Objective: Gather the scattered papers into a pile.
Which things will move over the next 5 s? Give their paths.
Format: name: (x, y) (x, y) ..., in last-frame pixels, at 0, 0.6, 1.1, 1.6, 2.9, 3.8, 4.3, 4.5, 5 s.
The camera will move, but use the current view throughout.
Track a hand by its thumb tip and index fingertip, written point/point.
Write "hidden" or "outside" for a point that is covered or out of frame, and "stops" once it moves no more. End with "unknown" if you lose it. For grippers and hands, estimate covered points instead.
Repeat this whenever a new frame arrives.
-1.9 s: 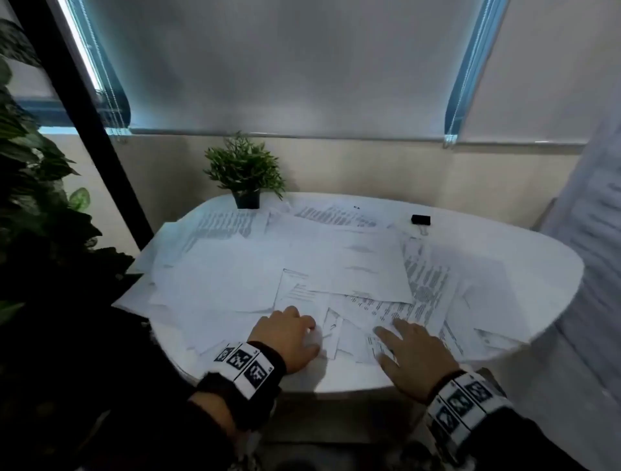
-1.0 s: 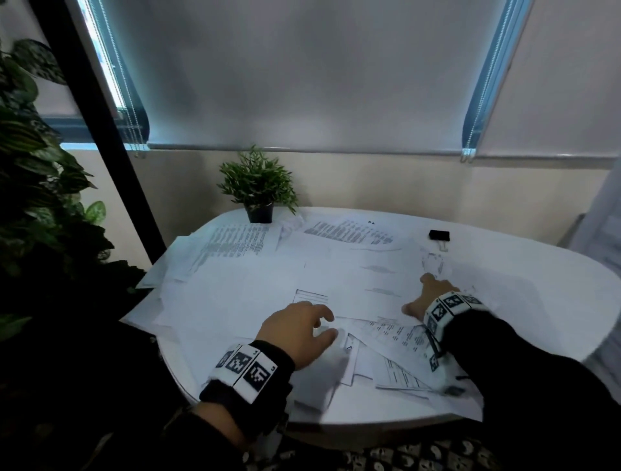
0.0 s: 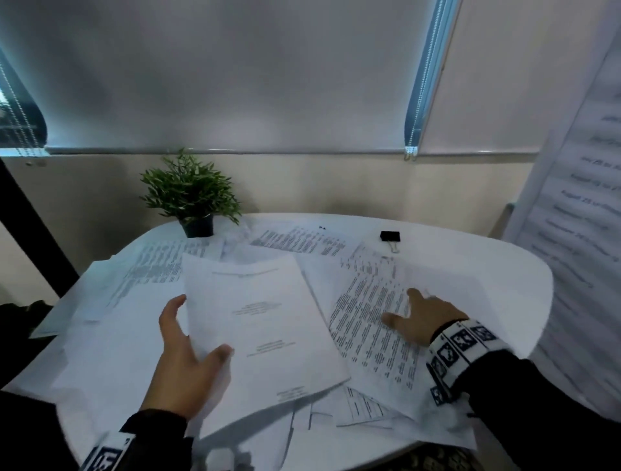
white title page: (264, 335) (290, 357) hidden hidden hidden hidden hidden hidden hidden
sheet with printed table: (378, 325) (424, 266) (317, 365) (283, 371) hidden hidden hidden hidden hidden
sheet with printed table: hidden (360, 310) (360, 310) (364, 313) (297, 351) (295, 271) (286, 283) (274, 265) hidden
sheet with printed table: hidden hidden hidden hidden (375, 327) (333, 364) (314, 370) (302, 359) (332, 422)
sheet with printed table: hidden hidden hidden hidden hidden hidden (385, 311) (443, 240) (330, 338)
left hand: (229, 343)/(191, 293) (254, 371)/(266, 350) (259, 347)/(257, 354) (215, 370)/(213, 309) (243, 356)/(257, 308) (281, 307)/(286, 346) (263, 353)/(239, 296) (243, 347)/(271, 326) (250, 302)/(287, 329)
right hand: (377, 312)/(407, 291) (471, 248)/(462, 222) (333, 322)/(322, 288) (360, 334)/(390, 297) (383, 332)/(422, 301) (385, 291)/(374, 283) (401, 325)/(414, 285) (485, 248)/(488, 216) (368, 314)/(351, 299)

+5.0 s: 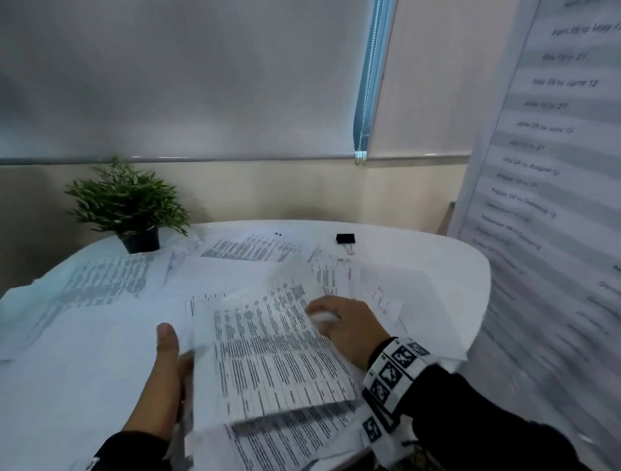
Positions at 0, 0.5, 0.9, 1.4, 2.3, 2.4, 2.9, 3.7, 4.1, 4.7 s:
sheet with printed table: (277, 350) (310, 258) (327, 281) (464, 251) (422, 268) stops
sheet with colorful chart: (87, 369) (87, 369) (87, 369) (87, 369) (87, 369) (87, 369) (87, 369) (113, 355) outside outside
left hand: (192, 319)/(236, 344) (242, 272)/(195, 216) (278, 286)/(279, 267) (314, 295)/(325, 277) (226, 331)/(231, 326) (209, 349)/(213, 339) (132, 369)/(114, 346) (114, 388)/(94, 373) outside/(57, 316) outside
right hand: (322, 319)/(304, 306) (353, 258)/(351, 238) (359, 307)/(365, 286) (503, 264)/(504, 260) (427, 244)/(411, 238) (365, 257)/(351, 254) (199, 326)/(211, 319) (224, 313)/(239, 284) (139, 365)/(60, 364) (198, 352)/(205, 303)

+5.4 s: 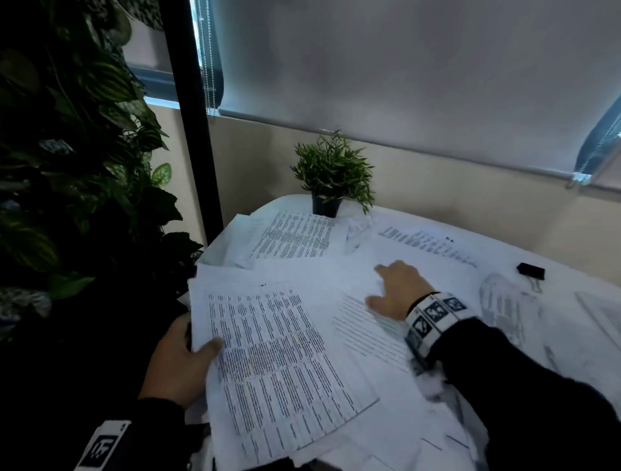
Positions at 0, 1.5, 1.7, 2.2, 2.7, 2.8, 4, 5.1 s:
sheet with printed table: (281, 364) (308, 411) (347, 364) hidden hidden hidden hidden hidden
sheet with short printed list: (427, 272) (319, 294) (373, 252) (431, 272) (455, 259) (454, 266) outside outside
sheet with text paragraph: (382, 373) (382, 373) (382, 373) (382, 373) (382, 373) (382, 373) (382, 373) (393, 337)
left hand: (222, 335)/(213, 311) (273, 311)/(269, 270) (321, 273)/(294, 199) (393, 265)/(375, 237) (406, 255)/(403, 230) (414, 256)/(420, 240) (484, 303)/(490, 303) (354, 299)/(342, 291)
right hand: (361, 297)/(374, 270) (374, 297)/(390, 270) (420, 279)/(402, 260) (486, 297)/(504, 273) (495, 319)/(481, 285) (499, 317)/(493, 289) outside (444, 351)/(460, 316)

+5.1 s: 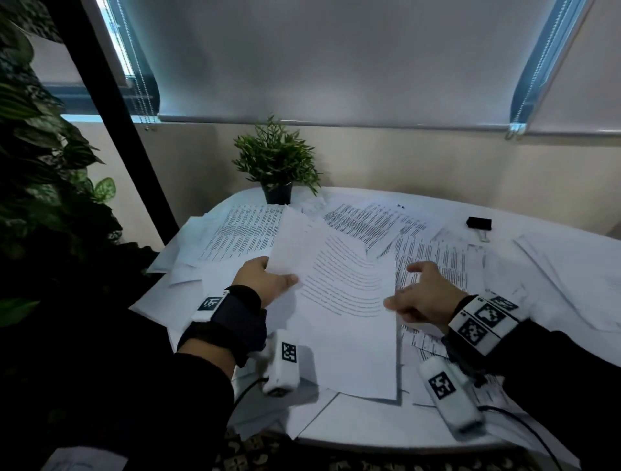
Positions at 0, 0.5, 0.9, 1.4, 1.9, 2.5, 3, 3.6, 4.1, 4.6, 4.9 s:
sheet with text paragraph: (340, 306) (361, 277) (427, 290) (423, 307) (420, 319) hidden hidden hidden hidden hidden hidden
sheet with dark rectangles: (271, 300) (271, 300) (271, 300) (272, 307) (296, 189) (499, 323) (496, 325) hidden hidden hidden hidden
sheet with printed table: (359, 226) (359, 226) (359, 226) (359, 226) (359, 226) (359, 226) (400, 229) (530, 323) (525, 318) hidden hidden
sheet with printed table: (437, 262) (437, 262) (437, 262) (437, 262) (437, 262) (437, 262) (437, 262) (417, 269) (398, 246) (516, 307) (501, 320)
sheet with printed table: hidden hidden hidden hidden hidden hidden hidden hidden (397, 330) (397, 330) (396, 283)
left hand: (296, 276)/(287, 271) (304, 256)/(305, 242) (247, 298)/(209, 291) (236, 311)/(201, 275) (242, 189)/(248, 187) (366, 272)/(350, 254) (402, 256)/(395, 259) (397, 282)/(359, 259) (345, 232)/(345, 233) (439, 287)/(440, 277) (397, 285)/(352, 262)
right hand: (386, 310)/(400, 275) (385, 290)/(386, 270) (451, 277)/(472, 258) (451, 312)/(450, 292) (479, 328)/(454, 318) (562, 345)/(549, 319) (549, 331)/(539, 316) (560, 351)/(562, 324) (553, 348)/(568, 328) (615, 316)/(559, 332) (552, 354)/(560, 328)

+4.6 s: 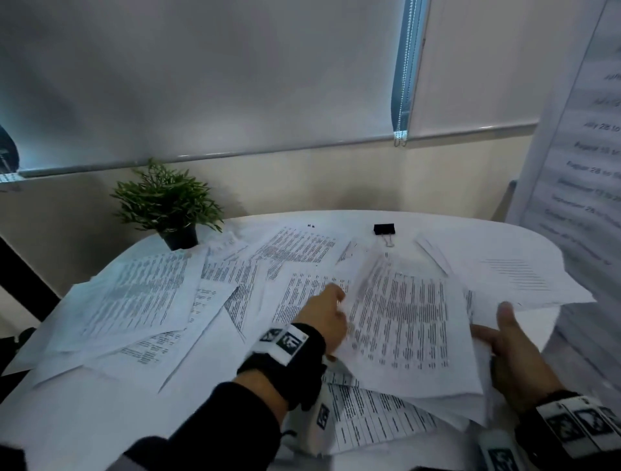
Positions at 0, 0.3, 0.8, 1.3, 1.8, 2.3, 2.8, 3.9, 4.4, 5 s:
sheet with printed table: (296, 296) (307, 313) (287, 233) (393, 327) (406, 306) (413, 245) (459, 284) (492, 277) (507, 272) (431, 252)
left hand: (341, 311)/(343, 299) (306, 315)/(261, 300) (244, 235)/(239, 233) (340, 305)/(331, 285) (378, 279)/(332, 292) (380, 241)/(360, 232) (365, 259)/(356, 254) (461, 262)/(433, 251) (468, 258)/(445, 241) (160, 337)/(152, 325)
right hand: (487, 305)/(447, 332) (452, 350)/(455, 322) (459, 350)/(459, 326) (468, 312)/(460, 313) (460, 328)/(479, 282) (486, 304)/(487, 296) (537, 292)/(533, 287) (540, 270)/(554, 256) (540, 259)/(561, 247) (285, 294)/(283, 287)

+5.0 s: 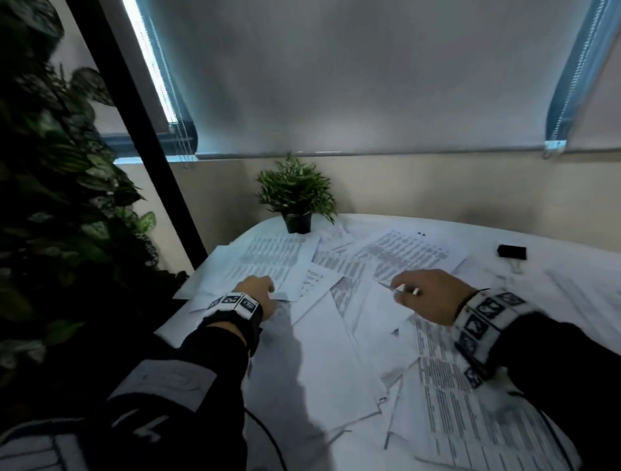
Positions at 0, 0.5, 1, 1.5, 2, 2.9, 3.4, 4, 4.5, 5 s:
sheet with printed table: (272, 262) (266, 268) (287, 266) (365, 288) (371, 303) (374, 304) hidden hidden hidden hidden
sheet with faint text: hidden hidden (144, 255) (144, 255) (192, 271) (77, 281) (367, 293) (387, 300) hidden hidden
sheet with printed table: hidden hidden hidden hidden hidden (256, 292) (254, 277) (336, 237) (417, 307) (436, 332)
sheet with printed table: (312, 284) (312, 284) (312, 284) (312, 284) (312, 284) (312, 284) (312, 284) (312, 284) (268, 279) (391, 257)
left hand: (276, 302)/(271, 290) (283, 298)/(282, 292) (310, 279)/(310, 282) (241, 280)/(218, 268) (227, 308)/(202, 292) (236, 259)/(245, 254) (277, 281)/(258, 276) (343, 276)/(341, 267) (316, 307)/(302, 293) (376, 286)/(403, 284)
right hand: (393, 293)/(390, 285) (333, 306)/(334, 293) (319, 237)/(346, 251) (396, 276)/(383, 266) (406, 293)/(393, 284) (389, 262)/(394, 282) (434, 241)/(423, 269) (432, 278)/(436, 277) (454, 313)/(493, 280) (466, 298)/(464, 304)

